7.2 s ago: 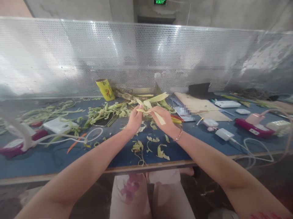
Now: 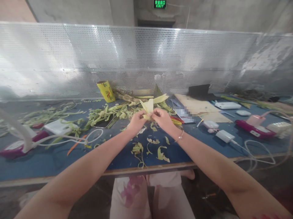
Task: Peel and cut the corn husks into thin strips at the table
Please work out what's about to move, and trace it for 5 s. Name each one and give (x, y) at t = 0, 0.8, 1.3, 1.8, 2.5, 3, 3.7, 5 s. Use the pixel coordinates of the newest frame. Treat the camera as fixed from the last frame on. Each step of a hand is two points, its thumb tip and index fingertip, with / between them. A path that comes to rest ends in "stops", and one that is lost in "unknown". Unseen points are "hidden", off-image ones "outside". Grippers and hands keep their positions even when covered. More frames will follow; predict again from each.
pale green corn husk strips: (149, 113) (148, 113) (145, 112) (146, 113) (149, 116) (148, 117) (146, 116) (146, 122)
left hand: (152, 115)/(150, 117) (153, 116)/(149, 117) (146, 110)/(145, 111) (147, 112)/(147, 113) (155, 117)/(154, 120) (150, 112)/(151, 116) (146, 110)/(145, 113) (150, 119)/(150, 119)
right hand: (149, 114)/(154, 117) (151, 112)/(153, 117) (150, 113)/(149, 111) (155, 110)/(149, 111) (149, 116)/(149, 116) (148, 115)/(149, 115) (150, 115)/(149, 115) (146, 120)/(141, 121)

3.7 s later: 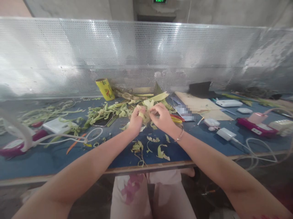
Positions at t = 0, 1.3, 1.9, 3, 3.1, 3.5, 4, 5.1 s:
pale green corn husk strips: (146, 114) (146, 120) (149, 117) (151, 118) (151, 118) (152, 118) (153, 118) (149, 114)
left hand: (146, 108)/(145, 111) (150, 117)/(150, 117) (154, 116)/(150, 115) (151, 116)/(148, 114) (151, 117)/(147, 114) (150, 118)/(147, 114) (153, 118)/(151, 116) (142, 108)/(143, 111)
right hand: (150, 114)/(149, 113) (146, 118)/(141, 119) (150, 112)/(153, 114) (152, 113)/(154, 113) (151, 113)/(153, 114) (154, 108)/(154, 110) (155, 108)/(155, 107) (156, 106)/(156, 109)

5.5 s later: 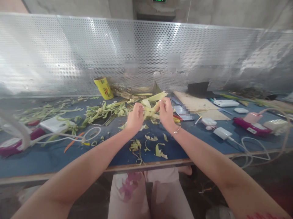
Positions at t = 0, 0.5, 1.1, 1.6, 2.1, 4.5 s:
right hand: (161, 101)/(160, 103) (160, 102)/(159, 105) (155, 105)/(154, 108) (152, 106)/(152, 107) (159, 101)/(159, 104) (151, 105)/(150, 106)

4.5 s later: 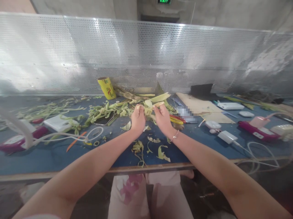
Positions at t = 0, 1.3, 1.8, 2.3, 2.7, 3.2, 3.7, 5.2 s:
pale green corn husk strips: (148, 111) (154, 114) (151, 112) (149, 114) (151, 114) stops
left hand: (142, 105)/(143, 111) (151, 114)/(153, 116) (144, 106)/(145, 112) unknown

